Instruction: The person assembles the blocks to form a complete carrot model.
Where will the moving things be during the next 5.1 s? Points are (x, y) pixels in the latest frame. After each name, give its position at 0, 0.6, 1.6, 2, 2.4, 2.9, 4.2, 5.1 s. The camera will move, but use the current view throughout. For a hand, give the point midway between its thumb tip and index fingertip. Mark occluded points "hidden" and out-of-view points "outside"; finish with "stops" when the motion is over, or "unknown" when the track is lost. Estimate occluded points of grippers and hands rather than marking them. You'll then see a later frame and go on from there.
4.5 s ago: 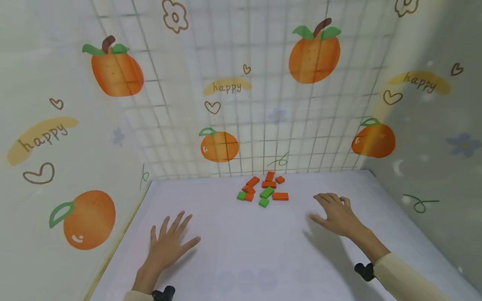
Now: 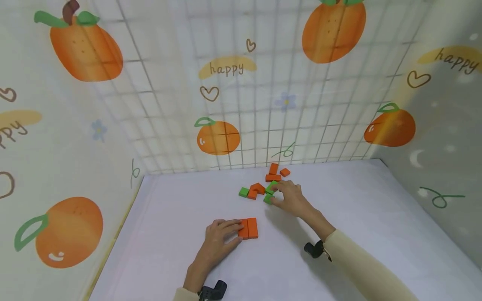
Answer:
orange rectangular block: (273, 178) hidden (275, 186) (270, 208) (264, 221) (262, 227) stops
right hand: (269, 195) (272, 179) (271, 188) (266, 210) (261, 224) (258, 228) (284, 172) (279, 182)

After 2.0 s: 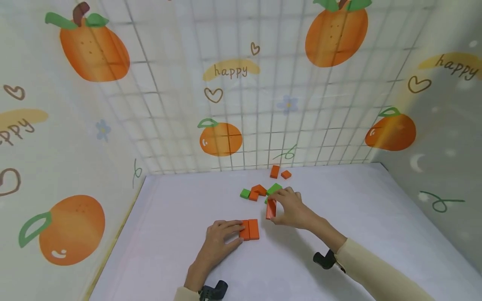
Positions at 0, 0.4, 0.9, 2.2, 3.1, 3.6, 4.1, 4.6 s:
orange rectangular block: (271, 209) (266, 223) (263, 228) stops
small orange square block: (286, 174) (286, 174) (286, 174) (286, 174) (282, 180) (265, 214) (253, 238) (251, 244)
right hand: (267, 211) (262, 225) (259, 229) (285, 174) (280, 183) (263, 216) (253, 239) (251, 243)

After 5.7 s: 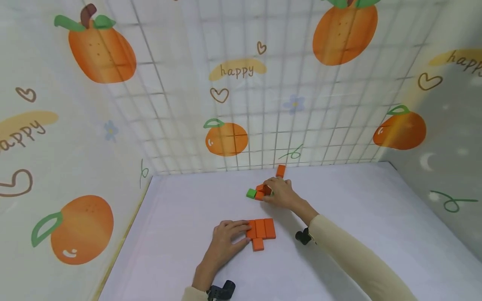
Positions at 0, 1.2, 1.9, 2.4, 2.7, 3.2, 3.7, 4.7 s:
small orange square block: (260, 196) (269, 208) (271, 240) (280, 240) (276, 245) (270, 244) stops
right hand: (261, 192) (267, 210) (270, 242) (278, 242) (276, 245) (270, 244) (273, 234) (288, 178)

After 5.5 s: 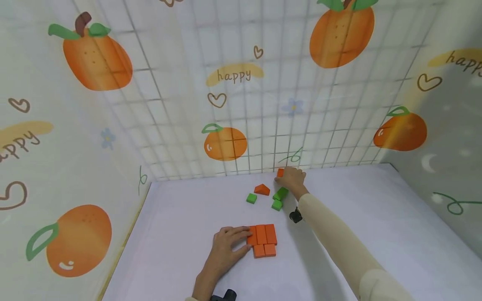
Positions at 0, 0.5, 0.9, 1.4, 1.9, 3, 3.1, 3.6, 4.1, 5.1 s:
orange rectangular block: (280, 173) (280, 172) (280, 173) (273, 212) (267, 252) (266, 262) stops
right hand: (278, 179) (280, 178) (283, 178) (279, 214) (274, 250) (273, 260) (274, 257) (284, 211) (269, 189) (259, 188)

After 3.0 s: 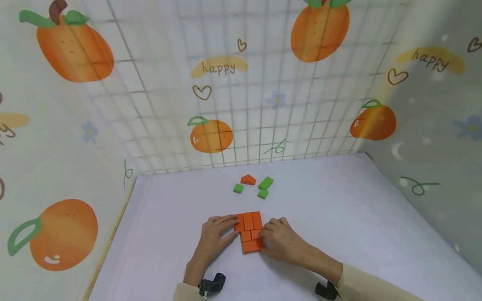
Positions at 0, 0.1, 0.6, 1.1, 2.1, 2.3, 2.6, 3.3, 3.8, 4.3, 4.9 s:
orange triangular block: (248, 180) (248, 180) (248, 180) (248, 180) (247, 178) (248, 178) (247, 180) (254, 211) (253, 234) (252, 251) (253, 252)
right hand: (259, 245) (260, 242) (269, 200) (255, 180) (245, 179) (245, 179) (244, 183) (255, 213) (255, 237) (254, 253) (254, 253)

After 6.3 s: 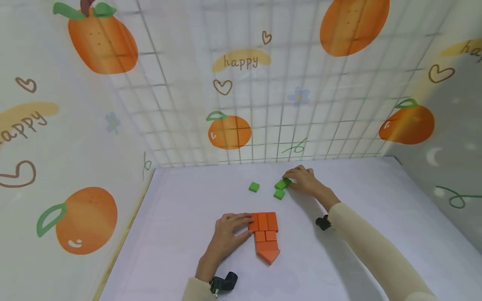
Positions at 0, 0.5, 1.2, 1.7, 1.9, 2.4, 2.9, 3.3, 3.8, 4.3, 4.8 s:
green rectangular block: (283, 183) (288, 181) (269, 199) (261, 205) (261, 207) stops
small green square block: (254, 186) (254, 186) (254, 186) (254, 186) (254, 186) (254, 186) (254, 186) (253, 186) (252, 187) (249, 199) (249, 202)
right hand: (284, 181) (290, 182) (273, 199) (265, 205) (265, 207) (266, 209) (259, 188) (253, 185) (251, 188) (249, 201) (248, 201)

